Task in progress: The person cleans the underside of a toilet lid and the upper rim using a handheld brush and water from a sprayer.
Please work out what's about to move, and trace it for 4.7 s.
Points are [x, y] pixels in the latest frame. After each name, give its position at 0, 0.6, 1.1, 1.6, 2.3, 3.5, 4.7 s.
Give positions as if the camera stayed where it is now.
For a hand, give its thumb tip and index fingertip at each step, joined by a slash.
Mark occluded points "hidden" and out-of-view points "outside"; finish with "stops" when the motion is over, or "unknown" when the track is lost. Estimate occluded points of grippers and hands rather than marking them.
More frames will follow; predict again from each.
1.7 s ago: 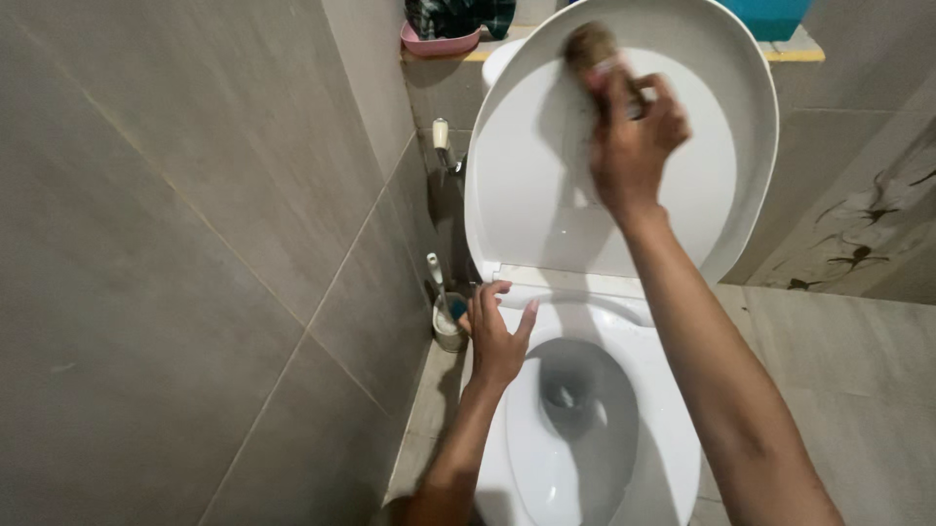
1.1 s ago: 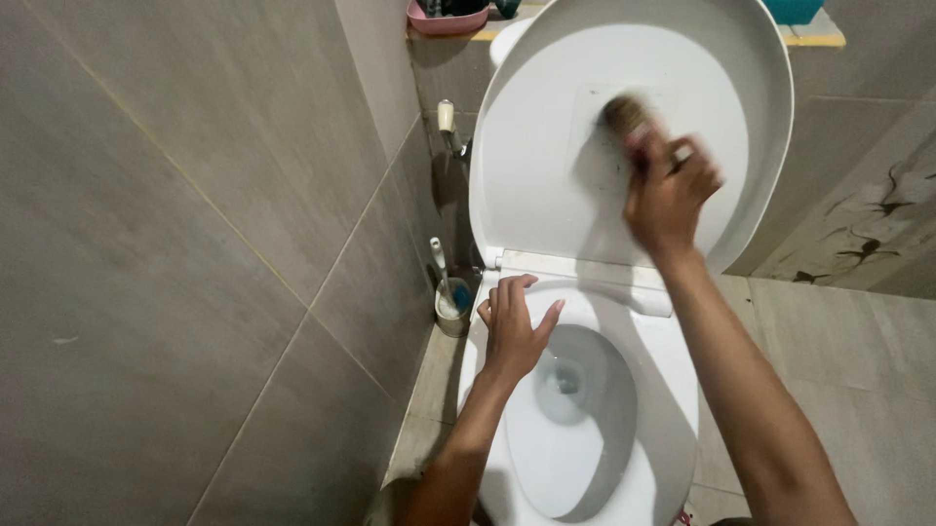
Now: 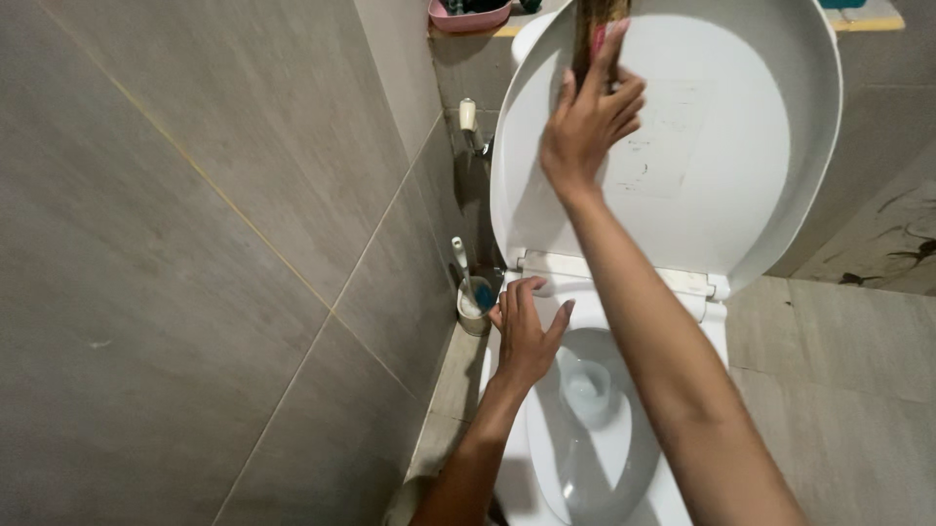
wooden scrub brush: [598, 32] [518, 177] [514, 201] [511, 218] [555, 60] hidden [750, 96]
left hand: [571, 307]/[542, 279] [483, 282]/[476, 272] [473, 286]/[472, 274] [481, 289]/[478, 275] [509, 293]/[500, 277] [504, 293]/[486, 278] [514, 295]/[498, 280]
right hand: [571, 75]/[620, 38] [504, 210]/[530, 168] [499, 230]/[527, 195] [499, 242]/[526, 205] [530, 87]/[589, 46] unknown

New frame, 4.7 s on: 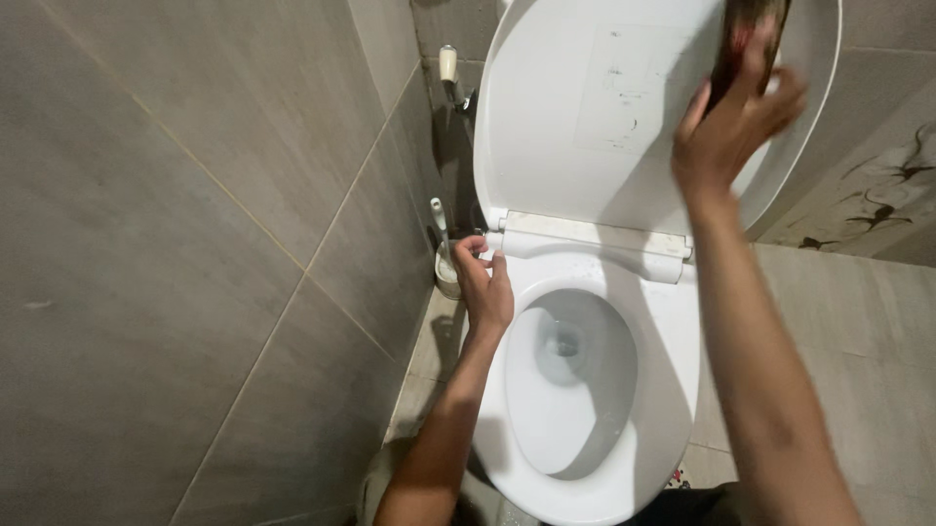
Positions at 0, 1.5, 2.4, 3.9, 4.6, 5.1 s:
wooden scrub brush: [746, 44] [757, 54] [751, 28] [532, 212] outside [536, 181]
left hand: [498, 255]/[482, 239] [529, 259]/[514, 239] [530, 260]/[515, 240] [527, 256]/[511, 240] [534, 259]/[518, 240] [538, 259]/[523, 242]
right hand: [712, 91]/[748, 44] [722, 102]/[764, 62] [709, 76]/[748, 33] [545, 221]/[515, 212] [713, 25]/outside [561, 195]/[517, 190]

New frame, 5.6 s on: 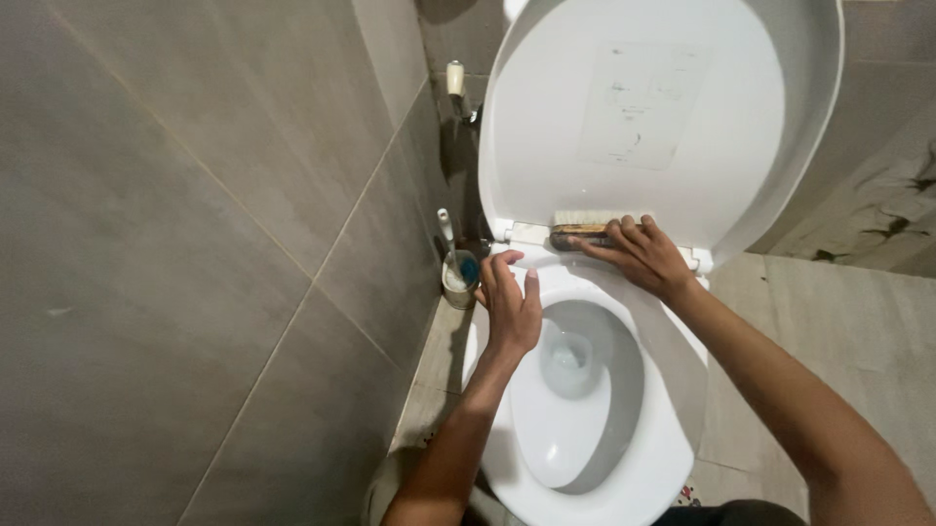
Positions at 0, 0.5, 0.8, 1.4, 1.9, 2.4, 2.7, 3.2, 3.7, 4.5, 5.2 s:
wooden scrub brush: [592, 234] [535, 226] [606, 223] [559, 196] [550, 150] [576, 210] [541, 167] [503, 201] [535, 236] [541, 203] [690, 120]
left hand: [533, 273]/[520, 253] [529, 271]/[513, 250] [533, 273]/[519, 252] [545, 276]/[530, 255] [540, 274]/[524, 253] [537, 276]/[521, 255] [535, 275]/[519, 254] [490, 268]/[474, 251] [524, 265]/[499, 249] [562, 207]/[510, 191] [682, 142]/[681, 86]
right hand: [612, 246]/[572, 238] [552, 240]/[515, 231] [627, 234]/[588, 225] [584, 205]/[542, 198] [570, 172]/[536, 157] [596, 222]/[558, 210] [530, 196]/[542, 156] [498, 223]/[507, 183] [533, 258]/[548, 223] [601, 330]/[636, 296] [621, 323]/[629, 289]

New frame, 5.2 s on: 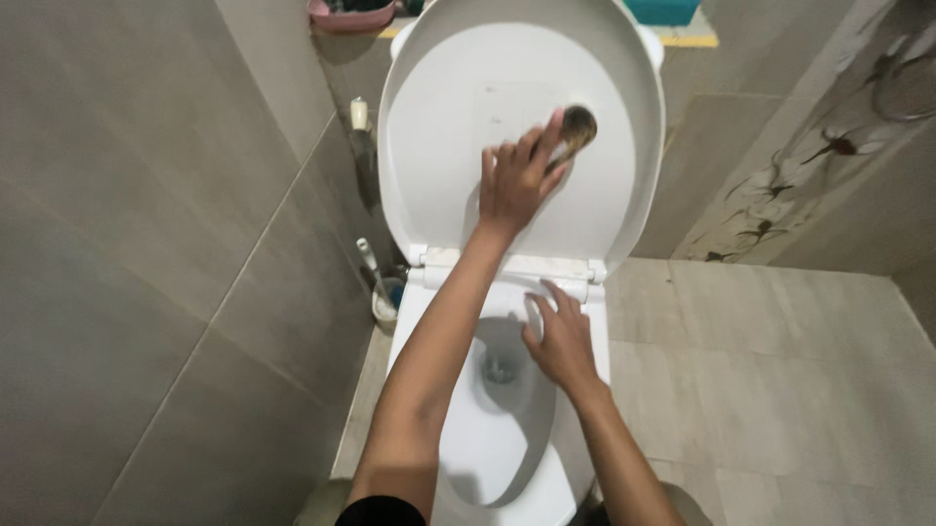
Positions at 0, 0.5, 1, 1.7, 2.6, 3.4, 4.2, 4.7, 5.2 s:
wooden scrub brush: [560, 143] [443, 93] [519, 188] [606, 87] [525, 45] [393, 174] [605, 163] [459, 71] [629, 151]
left hand: [558, 162]/[546, 114] [476, 102]/[443, 82] [518, 212]/[511, 174] [593, 117]/[589, 79] [532, 58]/[520, 32] [417, 184]/[397, 165] [589, 178]/[612, 162] [489, 90]/[462, 65] [619, 172]/[639, 151]
right hand: [525, 329]/[529, 297] [522, 321]/[524, 309] [528, 319]/[534, 310] [531, 316]/[538, 309] [531, 318]/[537, 309] [528, 327]/[538, 315] [533, 325]/[539, 312] [528, 320]/[548, 279] [540, 335]/[565, 323]

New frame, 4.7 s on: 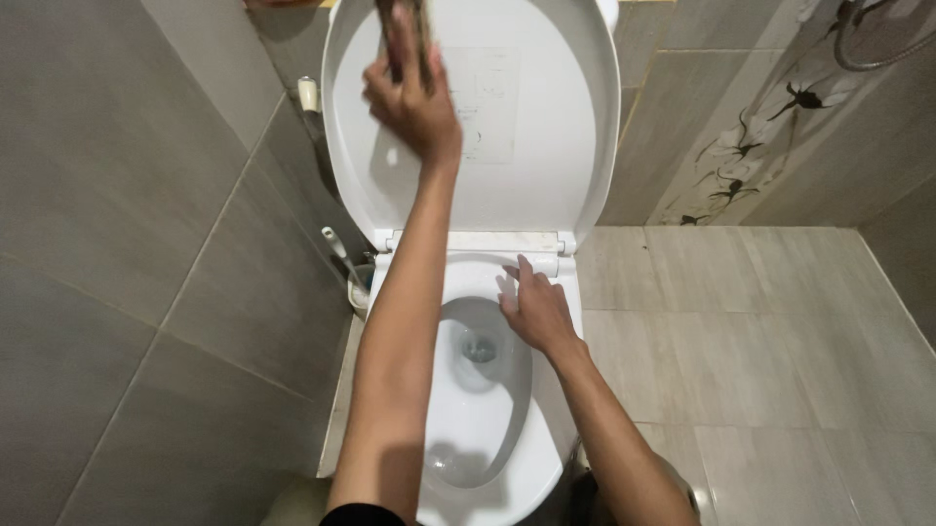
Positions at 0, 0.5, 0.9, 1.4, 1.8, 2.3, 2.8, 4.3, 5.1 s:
wooden scrub brush: [407, 37] [593, 114] [527, 135] [536, 48] [458, 102] [508, 18] [418, 32] [352, 101] [468, 89]
left hand: [442, 56]/[409, 29] [586, 137]/[603, 113] [506, 148]/[531, 134] [537, 78]/[532, 47] [477, 127]/[472, 99] [520, 33]/[509, 1] [443, 55]/[417, 25] [386, 110]/[349, 92] [491, 111]/[474, 82]
right hand: [503, 298]/[521, 255] [517, 312]/[542, 298] [511, 297]/[522, 282] [508, 284]/[514, 273] [507, 285]/[515, 279] [493, 291]/[495, 272] [490, 295]/[496, 285] [489, 300]/[495, 292] [491, 301]/[496, 296]

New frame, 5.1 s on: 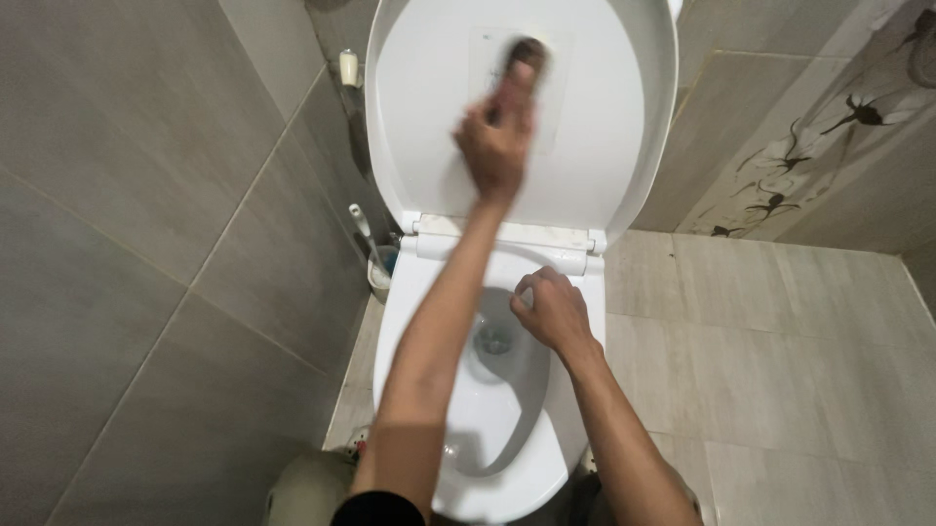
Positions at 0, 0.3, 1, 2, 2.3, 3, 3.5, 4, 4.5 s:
wooden scrub brush: [515, 80] [391, 81] [591, 129] [470, 162] [620, 174] [505, 144] [583, 212] [519, 221] [566, 169]
left hand: [535, 105]/[523, 73] [420, 98]/[391, 76] [593, 154]/[598, 130] [491, 179]/[467, 148] [604, 199]/[626, 183] [510, 170]/[521, 150] [575, 227]/[614, 226] [517, 234]/[550, 230] [553, 193]/[581, 174]
right hand: [514, 300]/[520, 295] [511, 302]/[517, 297] [511, 333]/[521, 323] [519, 363]/[540, 361] [526, 363]/[549, 357] [519, 356]/[541, 351] [518, 356]/[538, 348] stops

